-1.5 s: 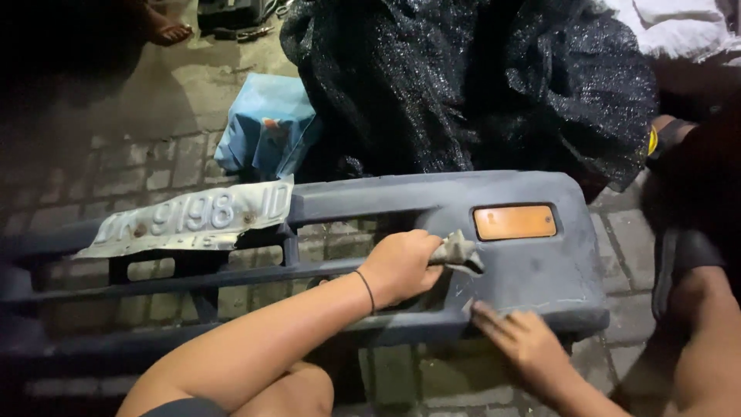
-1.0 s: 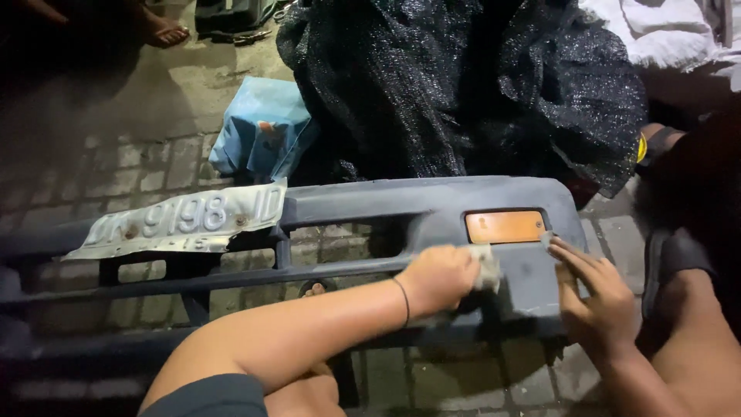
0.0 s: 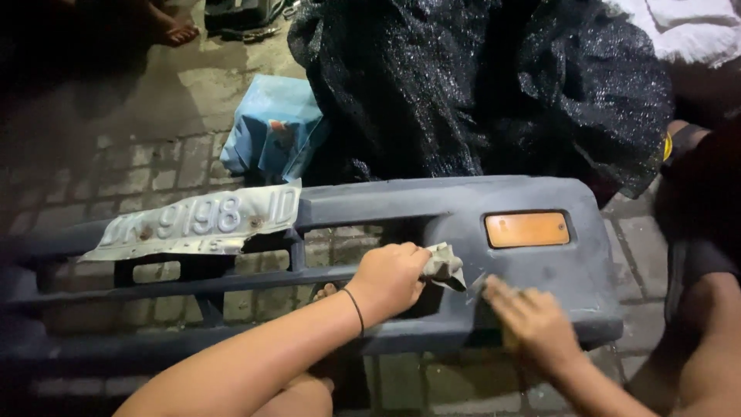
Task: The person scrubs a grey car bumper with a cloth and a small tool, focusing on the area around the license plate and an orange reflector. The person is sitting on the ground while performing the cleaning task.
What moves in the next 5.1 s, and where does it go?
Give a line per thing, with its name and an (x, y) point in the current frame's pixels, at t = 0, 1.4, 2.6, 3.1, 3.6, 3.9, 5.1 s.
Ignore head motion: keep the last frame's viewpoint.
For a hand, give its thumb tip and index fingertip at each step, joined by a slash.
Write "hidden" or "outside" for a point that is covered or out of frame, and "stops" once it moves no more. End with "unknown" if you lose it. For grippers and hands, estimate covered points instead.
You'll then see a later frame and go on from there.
crumpled beige cloth: (443, 266) (492, 311) (479, 233) (508, 340) (441, 269) (443, 268) (477, 298)
small grey sandpaper piece: (482, 284) (514, 247) (492, 322) (554, 247) (477, 276) (484, 285) (504, 249)
left hand: (414, 283)/(416, 271) (463, 320)/(460, 311) (450, 248)/(449, 241) (477, 347)/(479, 334) (410, 284)/(417, 270) (416, 282)/(418, 271) (445, 315)/(448, 303)
right hand: (521, 308)/(489, 289) (527, 269)/(515, 253) (517, 361)/(504, 327) (566, 271)/(554, 257) (504, 309)/(482, 285) (515, 316)/(494, 295) (519, 277)/(508, 255)

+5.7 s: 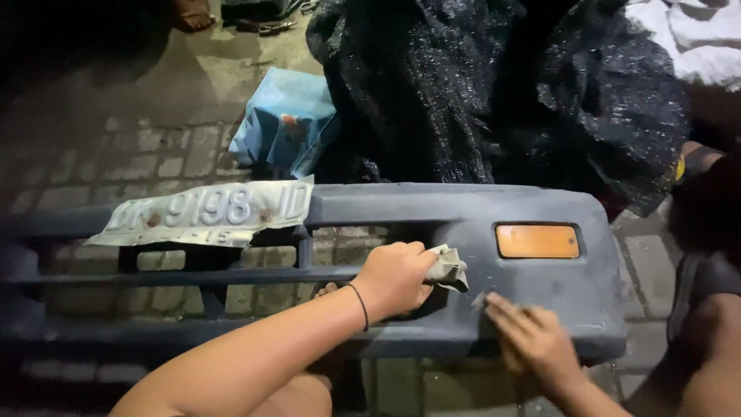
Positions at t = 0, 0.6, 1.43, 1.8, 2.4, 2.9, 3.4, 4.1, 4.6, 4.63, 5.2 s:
crumpled beige cloth: (447, 268) (489, 244) (433, 272) (436, 271) (481, 248) (498, 302) (436, 272) (443, 270) (498, 262) (498, 263) (457, 278)
small grey sandpaper piece: (480, 301) (522, 307) (468, 306) (489, 294) (491, 329) (572, 264) (455, 312) (506, 300) (580, 279) (579, 280) (483, 295)
left hand: (425, 285)/(422, 270) (457, 263)/(460, 250) (407, 292)/(415, 270) (410, 287)/(412, 271) (444, 261)/(455, 245) (489, 304)/(479, 316) (404, 290)/(413, 276) (416, 280)/(413, 275) (472, 270)/(477, 275) (474, 273)/(477, 279) (424, 297)/(426, 284)
right hand: (504, 328)/(490, 307) (535, 333)/(529, 314) (498, 331)/(478, 308) (514, 322)/(496, 299) (516, 360)/(499, 335) (589, 288)/(577, 277) (483, 342)/(463, 320) (524, 329)/(513, 306) (598, 304)/(585, 290) (596, 305)/(583, 290) (501, 324)/(492, 303)

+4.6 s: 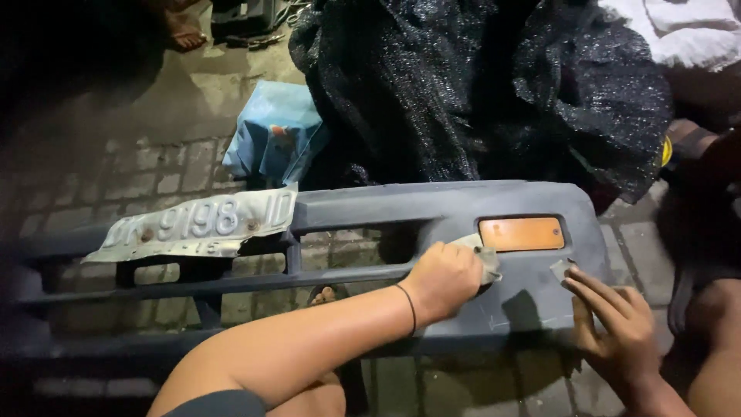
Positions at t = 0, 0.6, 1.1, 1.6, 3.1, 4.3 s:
crumpled beige cloth: (483, 258) (441, 275) (433, 273) (436, 268) (433, 266) (446, 262)
small grey sandpaper piece: (560, 270) (469, 291) (465, 286) (453, 313) (463, 295) (495, 274)
left hand: (459, 269)/(463, 275) (411, 295)/(411, 282) (413, 293)/(409, 277) (418, 288)/(409, 273) (415, 285)/(411, 272) (426, 288)/(428, 255)
right hand: (578, 294)/(565, 280) (489, 319)/(478, 299) (487, 312)/(470, 294) (480, 337)/(464, 319) (494, 313)/(472, 303) (511, 307)/(503, 283)

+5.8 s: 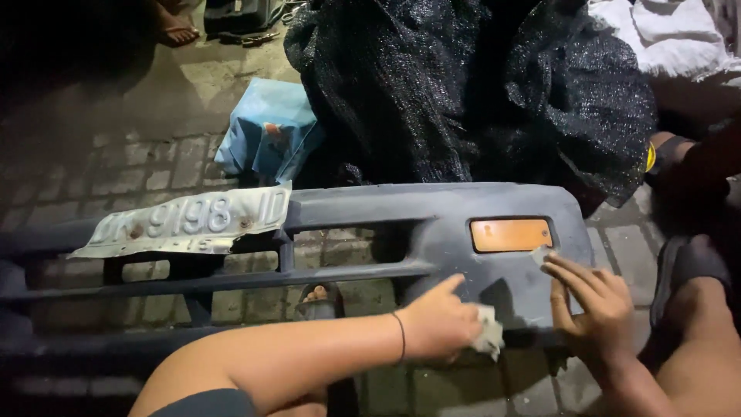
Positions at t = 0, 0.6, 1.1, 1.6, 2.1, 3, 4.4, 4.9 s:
crumpled beige cloth: (487, 332) (428, 269) (447, 251) (477, 331) (432, 273) (480, 284) (464, 249) (483, 321)
small grey sandpaper piece: (541, 256) (451, 301) (507, 288) (510, 280) (466, 295) (550, 258) (474, 305) (525, 270)
left hand: (453, 344)/(464, 333) (403, 288)/(405, 270) (422, 269)/(425, 253) (444, 349)/(455, 326) (404, 293)/(416, 266) (456, 297)/(465, 298) (440, 270)/(439, 257) (456, 341)/(456, 320)
right hand: (562, 279)/(545, 267) (482, 319)/(462, 308) (525, 312)/(513, 293) (527, 303)/(514, 290) (492, 319)/(477, 299) (564, 286)/(550, 265) (504, 333)/(487, 309) (539, 297)/(526, 279)

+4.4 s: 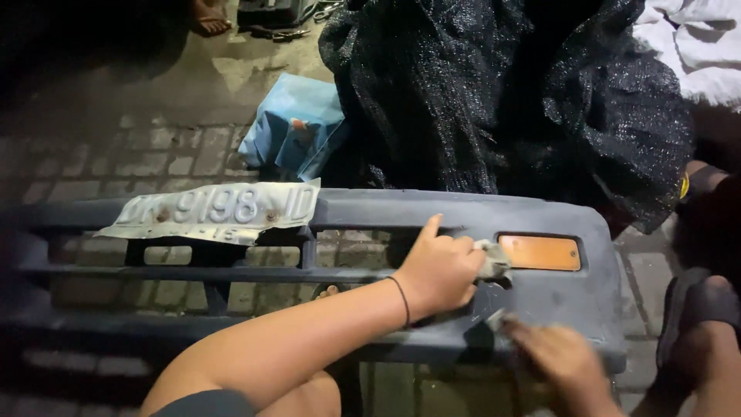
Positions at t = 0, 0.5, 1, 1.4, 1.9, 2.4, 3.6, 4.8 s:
crumpled beige cloth: (492, 262) (505, 336) (451, 282) (461, 273) (490, 278) (447, 275) (504, 333) (494, 264)
small grey sandpaper piece: (497, 320) (554, 289) (480, 313) (490, 317) (569, 278) (460, 326) (574, 270) (560, 286)
left hand: (465, 281)/(466, 268) (475, 354)/(477, 333) (430, 304)/(428, 281) (444, 295)/(438, 273) (475, 282)/(476, 286) (426, 295)/(422, 274) (475, 336)/(478, 340) (461, 276)/(472, 263)
right hand: (526, 351)/(510, 325) (568, 318)/(556, 298) (508, 339)/(486, 323) (532, 359)/(497, 321) (580, 305)/(572, 289) (486, 353)/(469, 334) (587, 298)/(576, 284) (570, 311)/(561, 296)

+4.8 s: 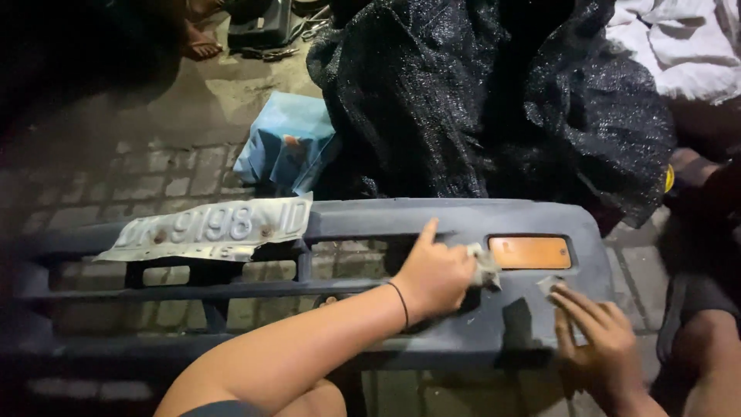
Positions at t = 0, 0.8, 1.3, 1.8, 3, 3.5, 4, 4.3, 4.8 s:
crumpled beige cloth: (483, 266) (442, 287) (447, 285) (478, 275) (469, 258) (497, 348) (440, 284) (439, 279) (479, 259)
small grey sandpaper piece: (549, 285) (476, 296) (469, 327) (560, 293) (499, 311) (547, 289) (470, 313) (455, 322) (520, 302)
left hand: (452, 280)/(462, 267) (418, 308)/(420, 286) (427, 304)/(422, 289) (458, 279)/(461, 288) (446, 280)/(443, 266) (463, 362)/(472, 342) (416, 308)/(417, 287) (416, 300)/(418, 282) (460, 281)/(454, 269)
right hand: (560, 309)/(550, 295) (502, 326)/(486, 302) (498, 357)/(475, 334) (573, 320)/(564, 300) (514, 341)/(506, 320) (563, 318)/(552, 298) (490, 344)/(476, 325) (483, 349)/(460, 330) (536, 330)/(526, 310)

